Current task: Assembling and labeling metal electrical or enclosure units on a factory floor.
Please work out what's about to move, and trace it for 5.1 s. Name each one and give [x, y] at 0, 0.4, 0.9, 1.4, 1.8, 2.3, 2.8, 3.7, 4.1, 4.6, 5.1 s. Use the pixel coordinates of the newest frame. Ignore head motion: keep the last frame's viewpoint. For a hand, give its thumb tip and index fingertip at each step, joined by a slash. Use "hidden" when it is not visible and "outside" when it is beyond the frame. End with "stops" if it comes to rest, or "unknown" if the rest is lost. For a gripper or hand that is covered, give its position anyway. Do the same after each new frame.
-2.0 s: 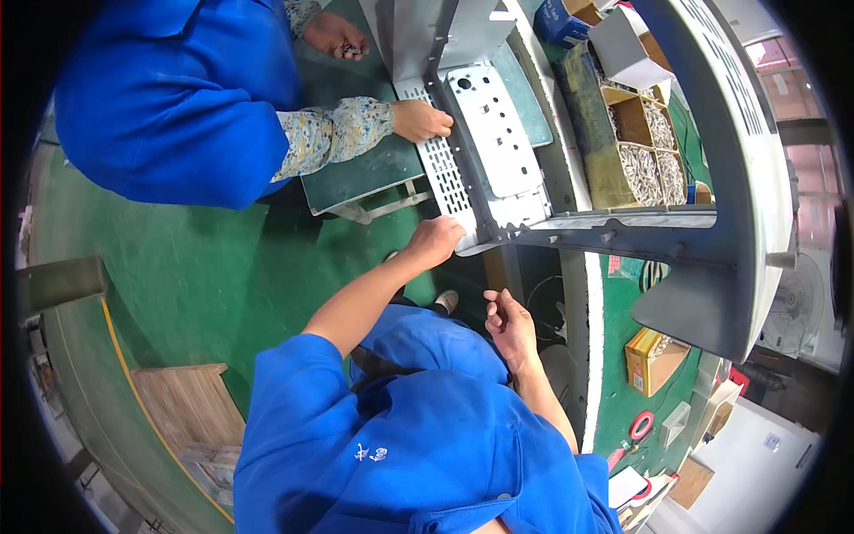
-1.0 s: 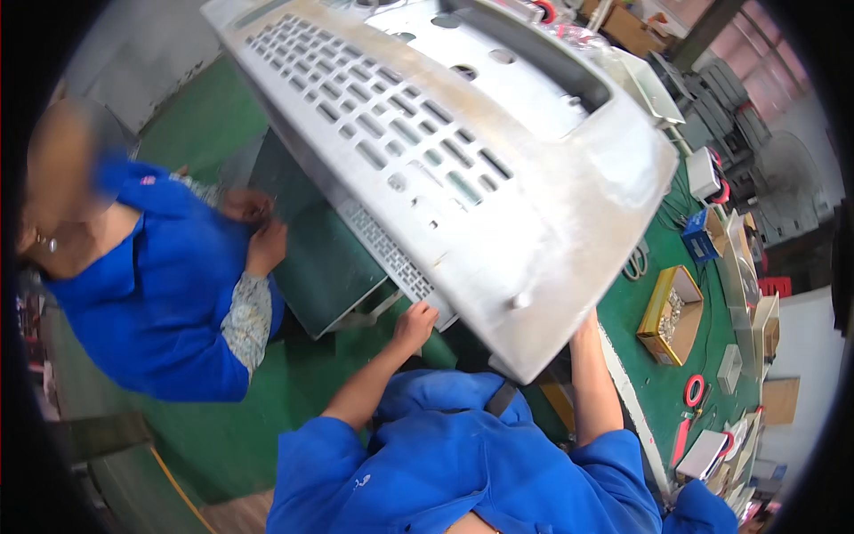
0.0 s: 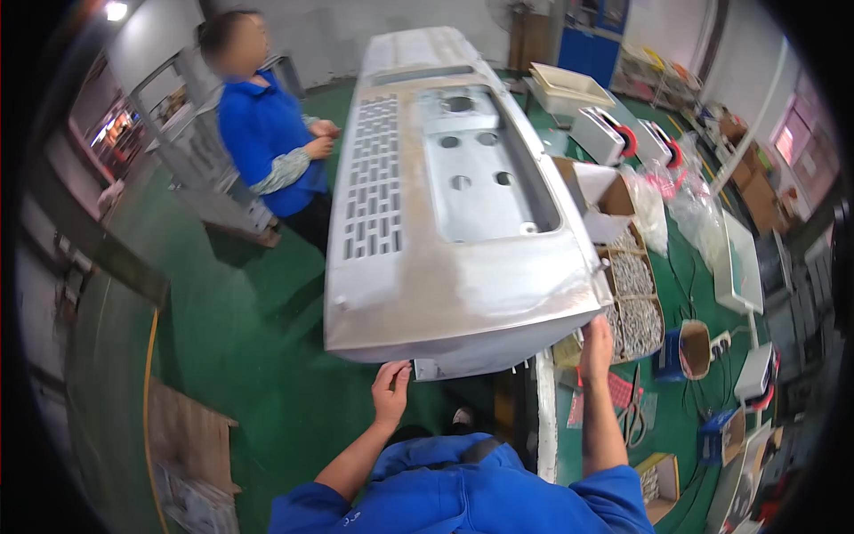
gray metal enclosure with vent slots: [454, 220] [475, 217] [461, 211] [460, 227] [462, 225] [448, 221] [320, 264] [182, 349] [190, 348] [204, 330] [202, 327]
left hand: [404, 370]/[406, 364] [461, 375]/[451, 355] [457, 356]/[444, 355] [459, 355]/[450, 357] [462, 353]/[451, 355] [455, 360]/[445, 361] [338, 356]/[340, 359] [240, 430]/[244, 426] [267, 478]/[272, 473] [333, 514]/[333, 515] outside
right hand: [597, 317]/[585, 312] [558, 330]/[542, 320] [542, 325]/[531, 317] [533, 339]/[529, 326] [539, 341]/[536, 332] [533, 341]/[532, 334] [454, 342]/[457, 339] [232, 433]/[229, 422] [256, 416]/[250, 410] [284, 397]/[278, 391] [288, 385]/[284, 381]

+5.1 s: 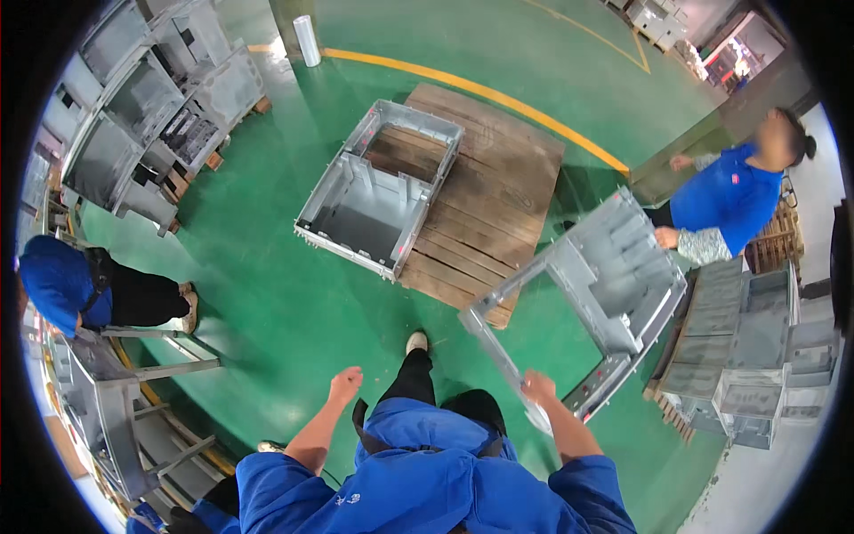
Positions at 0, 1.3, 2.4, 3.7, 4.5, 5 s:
gray metal enclosure with vent slots: [584, 310] [566, 285] [562, 276] [555, 275] [540, 263] [540, 263]
left hand: [359, 376]/[358, 370] [508, 483]/[496, 466] [517, 391]/[520, 377] [508, 387]/[508, 383] [536, 493]/[533, 477] [529, 498]/[530, 488]
right hand: [524, 390]/[527, 383] [537, 389]/[533, 385] [537, 388]/[535, 383] [538, 396]/[538, 388] [579, 491]/[576, 481] outside

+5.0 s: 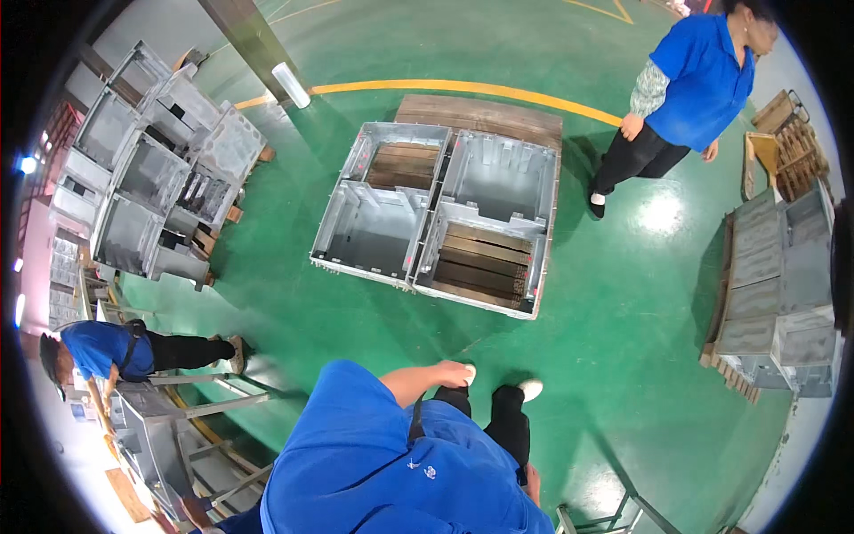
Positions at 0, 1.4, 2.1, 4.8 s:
left hand: [462, 385]/[466, 378] [601, 468]/[602, 463] [694, 468]/[694, 464] [838, 266]/[837, 258]
right hand: [528, 462]/[520, 463] outside [662, 526]/[658, 525] unknown

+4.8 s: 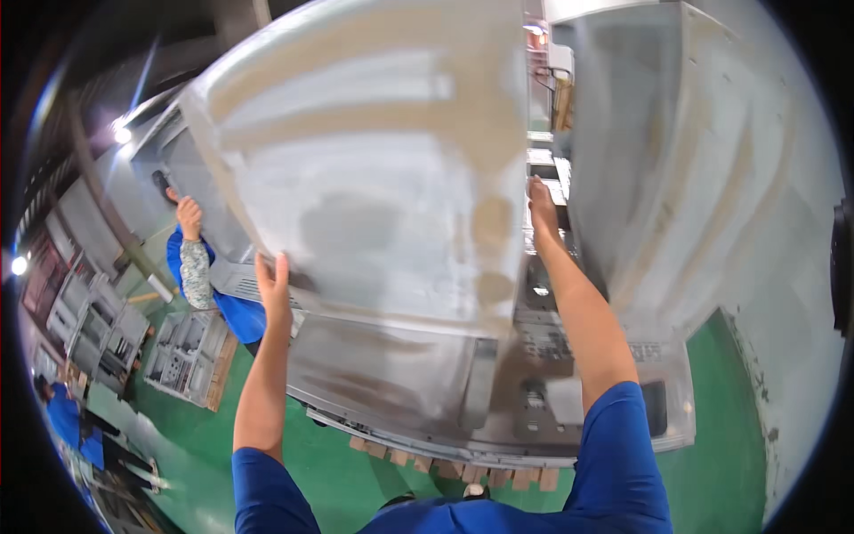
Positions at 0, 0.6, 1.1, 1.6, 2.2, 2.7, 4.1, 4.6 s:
gray metal enclosure with tan streaks: [360, 174] [341, 180] [241, 208] [177, 449] outside hidden hidden hidden
left hand: [280, 257]/[265, 246] [273, 231]/[227, 239] [184, 340]/[208, 306] [254, 513]/[265, 484] outside unknown
right hand: [536, 179]/[528, 181] [529, 169]/[514, 171] [468, 150]/[457, 139] [185, 378]/[217, 364] outside unknown

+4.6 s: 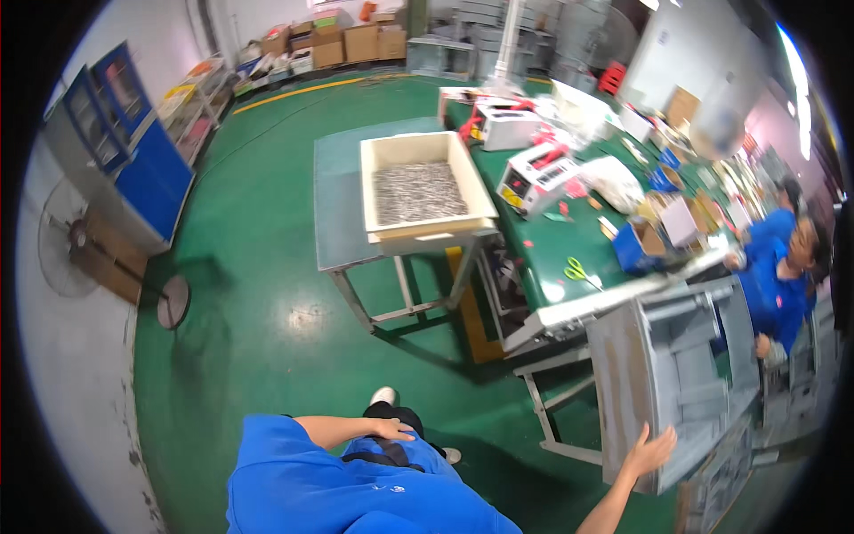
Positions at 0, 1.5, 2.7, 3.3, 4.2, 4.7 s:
left hand: [415, 441]/[414, 431] [209, 273]/[213, 281] [286, 127]/[286, 133] [402, 66]/[404, 68] [446, 55]/[444, 60] [515, 43]/[516, 45]
right hand: [651, 428]/[670, 428] [185, 78]/[186, 67] [314, 22]/[318, 16] outside [474, 52]/[476, 55] [508, 65]/[508, 70]

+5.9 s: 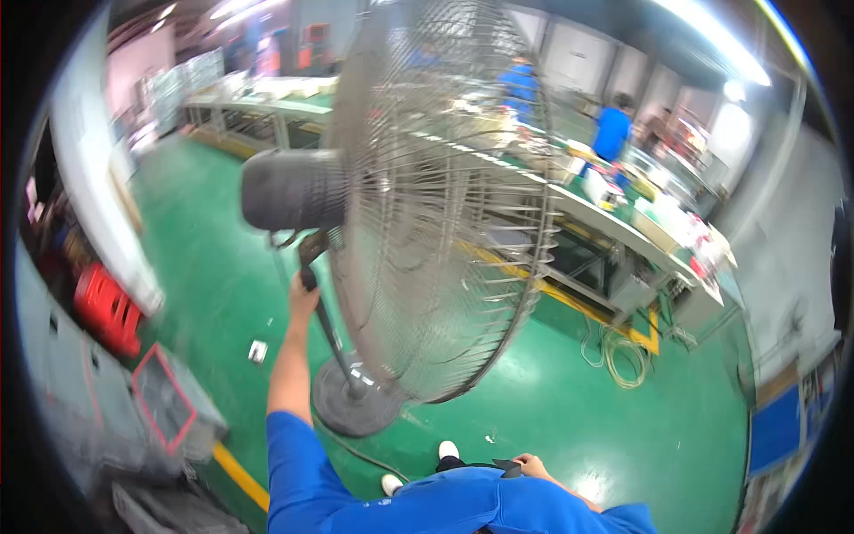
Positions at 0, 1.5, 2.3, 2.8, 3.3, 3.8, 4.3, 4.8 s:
large pedestal fan: [394, 214] [390, 198] [385, 209] [393, 203] [385, 200] [354, 214] [354, 214] hidden
left hand: [318, 287]/[306, 270] [306, 295]/[296, 289] [302, 296]/[292, 292] [300, 300]/[290, 295] [298, 304]/[289, 299] [278, 383]/[256, 375] [536, 442]/[525, 433] [639, 413]/[631, 415]
right hand: [515, 461]/[516, 461] [521, 476]/[519, 479] [523, 484]/[521, 486] [518, 480]/[516, 483] [512, 477]/[510, 479] [516, 476]/[521, 478] [565, 481]/[560, 481] [644, 453]/[637, 457]

